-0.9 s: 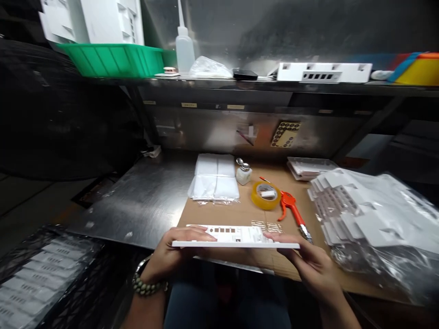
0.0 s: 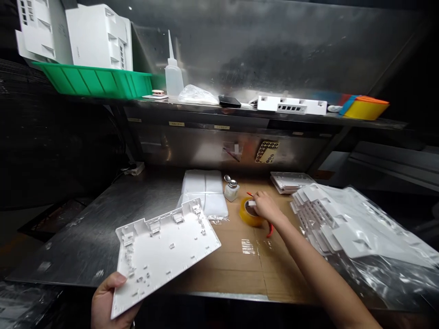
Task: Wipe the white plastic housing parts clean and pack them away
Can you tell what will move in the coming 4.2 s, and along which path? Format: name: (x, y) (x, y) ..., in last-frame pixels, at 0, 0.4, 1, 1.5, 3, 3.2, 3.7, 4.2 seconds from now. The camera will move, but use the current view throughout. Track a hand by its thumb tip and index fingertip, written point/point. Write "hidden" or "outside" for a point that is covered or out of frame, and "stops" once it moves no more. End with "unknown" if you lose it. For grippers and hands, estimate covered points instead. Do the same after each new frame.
white plastic housing cover: (165, 253) (173, 252) (164, 251) (168, 251) (189, 238) (189, 242) (179, 254) (176, 270)
small white wiping cloth: (252, 203) (238, 183) (241, 193) (246, 185) (162, 310) (214, 272) (241, 256) (255, 227)
left hand: (129, 283)/(137, 229) (140, 279)/(146, 224) (131, 278)/(135, 233) (137, 272)/(134, 234) (177, 261)/(172, 216) (159, 270)/(162, 220) (135, 290)/(141, 232) (134, 312)/(138, 252)
right hand: (249, 202)/(251, 199) (230, 186)/(236, 183) (233, 196)/(235, 189) (243, 184)/(245, 183) (176, 309)/(169, 304) (224, 272)/(219, 267) (245, 258)/(241, 254) (255, 231)/(252, 227)

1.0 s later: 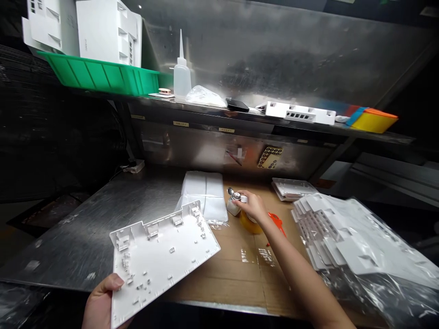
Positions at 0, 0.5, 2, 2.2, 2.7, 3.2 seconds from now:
white plastic housing cover: (162, 257) (166, 256) (190, 246) (190, 250) (178, 261) (172, 277)
small white wiping cloth: (244, 198) (249, 191) outside (217, 287) (244, 268) (260, 238)
left hand: (126, 285)/(131, 235) (132, 279)/(131, 236) (178, 271)/(172, 220) (157, 280)/(162, 224) (130, 299)/(139, 235) (126, 324)/(134, 256)
right hand: (234, 201)/(237, 194) (246, 189)/(248, 188) (174, 327)/(168, 321) (227, 286)/(222, 280) (248, 270)/(244, 265) (260, 241)/(257, 237)

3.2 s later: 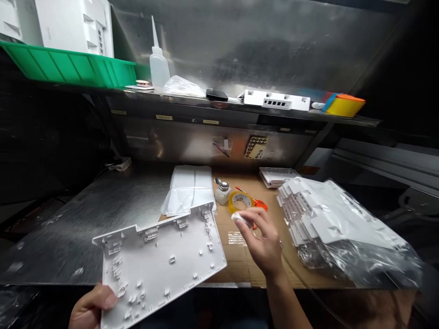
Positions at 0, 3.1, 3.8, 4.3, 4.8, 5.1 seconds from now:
white plastic housing cover: (161, 263) outside outside outside (207, 307) (259, 264)
small white wiping cloth: (237, 218) (243, 206) stops
orange air blow gun: (261, 206) outside outside outside (216, 324) (219, 300)
left hand: (115, 306)/(122, 247) outside outside unknown
right hand: (238, 221)/(235, 217) outside outside outside (272, 311)/(234, 286) (297, 267)/(280, 263)

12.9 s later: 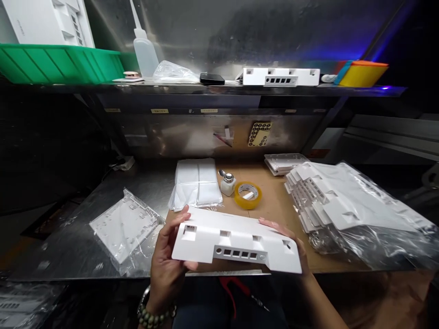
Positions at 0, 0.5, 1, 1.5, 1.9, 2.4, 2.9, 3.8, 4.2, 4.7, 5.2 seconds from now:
white plastic housing cover: (237, 243) (226, 240) (219, 242) (221, 239) (216, 240) (222, 239) (222, 244) (180, 237) (186, 229) (190, 226) (194, 224)
small white wiping cloth: (249, 195) (249, 195) (249, 195) (249, 195) (249, 195) (249, 195) (249, 195) (247, 193) (243, 190) (189, 273) (187, 275)
left hand: (196, 263)/(185, 218) (158, 229)/(200, 223) (143, 241)/(185, 230) (149, 232)/(187, 221) (146, 234)/(181, 215) (171, 226)/(191, 216) (197, 255)/(204, 248) (150, 238)/(154, 227) (154, 222)/(168, 210) (167, 218)/(168, 203) (169, 220)/(166, 205)
right hand: (268, 249)/(273, 226) (282, 246)/(286, 238) (283, 264)/(276, 241) (285, 267)/(272, 246) (283, 263)/(269, 244) (278, 255)/(270, 240) (278, 244)/(277, 225) (243, 193)/(242, 193) (235, 197)/(234, 194) (188, 280)/(177, 276) (189, 283)/(180, 278)

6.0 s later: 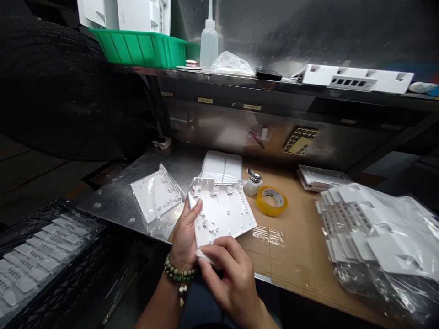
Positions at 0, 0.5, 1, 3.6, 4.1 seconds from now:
white plastic housing cover: (222, 211) (210, 218) (210, 221) (223, 234) (231, 233)
small white wiping cloth: (202, 254) (269, 232) (258, 239) hidden hidden
left hand: (203, 200)/(197, 186) (170, 203)/(197, 192) (175, 210)/(202, 201) (188, 218)/(193, 199) (205, 218)/(208, 200)
right hand: (209, 258)/(205, 251) (271, 232)/(270, 229) (258, 241)/(258, 236) unknown

